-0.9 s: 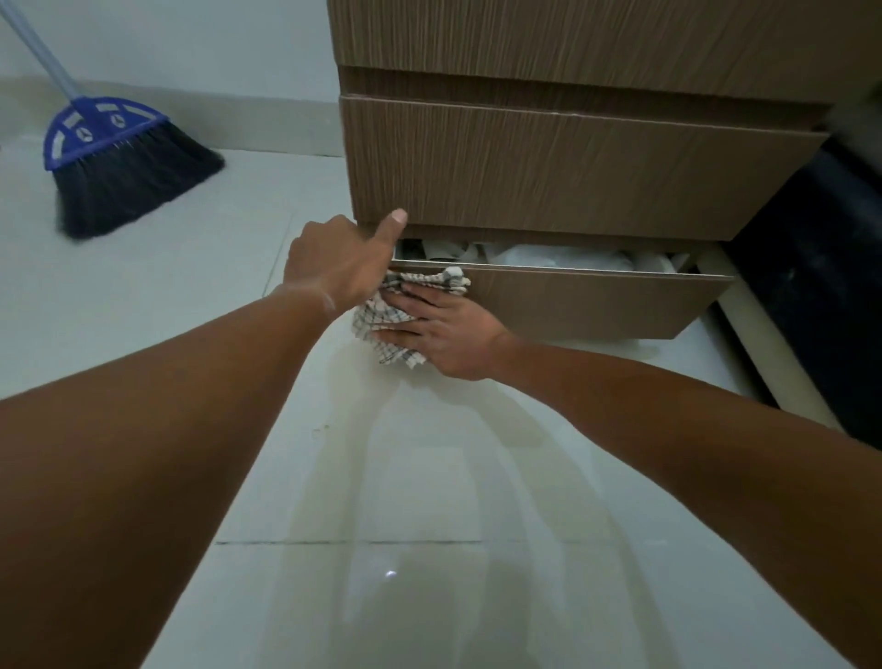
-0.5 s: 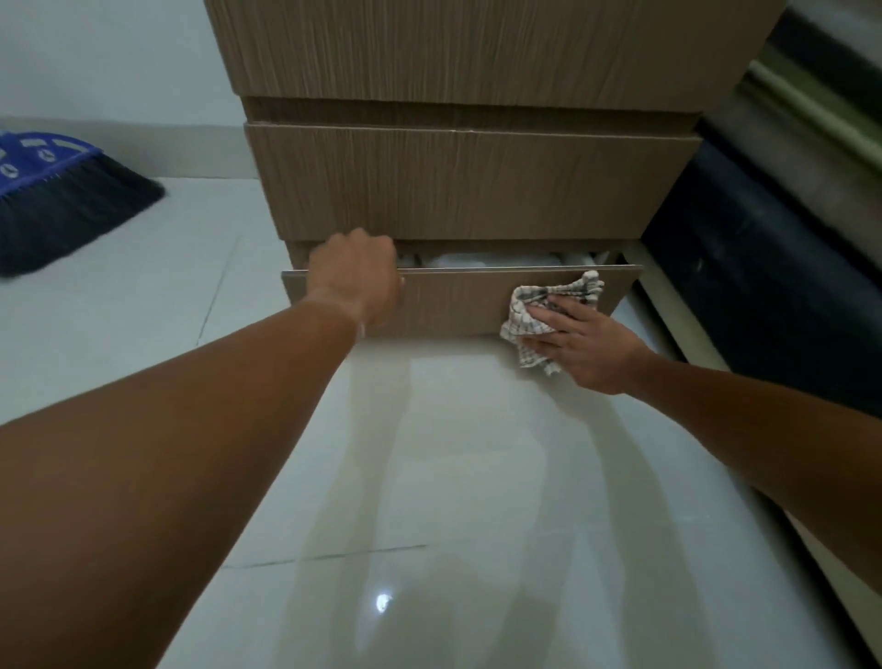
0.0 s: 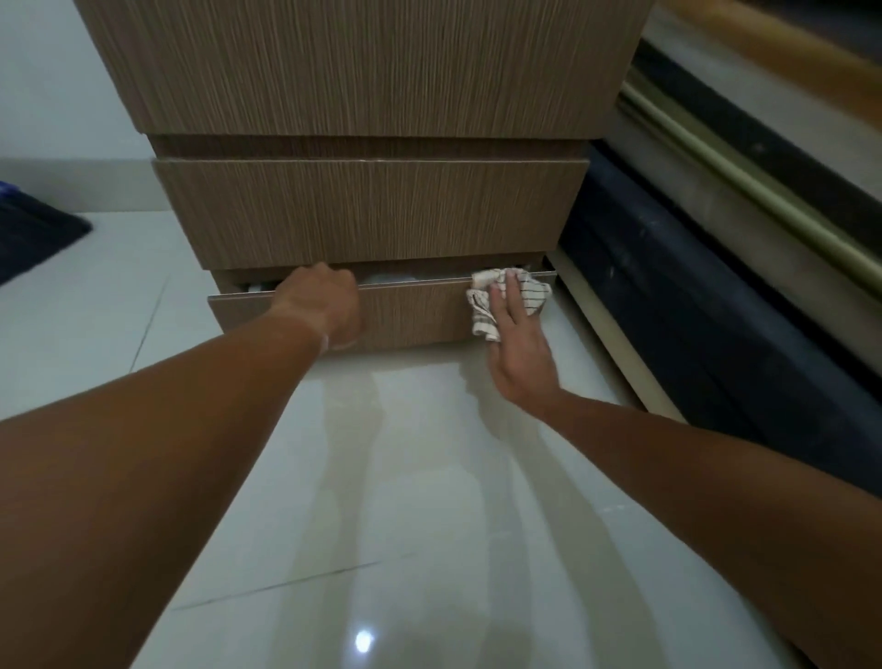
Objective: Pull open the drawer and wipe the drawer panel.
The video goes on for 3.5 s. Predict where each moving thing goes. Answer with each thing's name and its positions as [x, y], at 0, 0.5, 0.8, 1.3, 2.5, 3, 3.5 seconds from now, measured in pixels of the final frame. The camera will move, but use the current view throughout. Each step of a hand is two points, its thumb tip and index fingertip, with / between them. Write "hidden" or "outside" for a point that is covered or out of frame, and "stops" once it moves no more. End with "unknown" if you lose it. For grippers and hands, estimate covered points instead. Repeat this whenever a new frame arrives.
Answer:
white checked cloth: [504, 299] [403, 291] [530, 275] [522, 293] [447, 174] [554, 221] outside
left hand: [342, 307]/[337, 301] [324, 315]/[326, 301] [327, 308]/[332, 274] [336, 316]/[332, 297] [271, 232]/[274, 144] [340, 243]/[305, 148] outside
right hand: [493, 338]/[494, 284] [399, 327]/[373, 274] [515, 298]/[513, 265] [505, 291]/[510, 286] [424, 228]/[418, 177] [551, 228]/[557, 220] outside

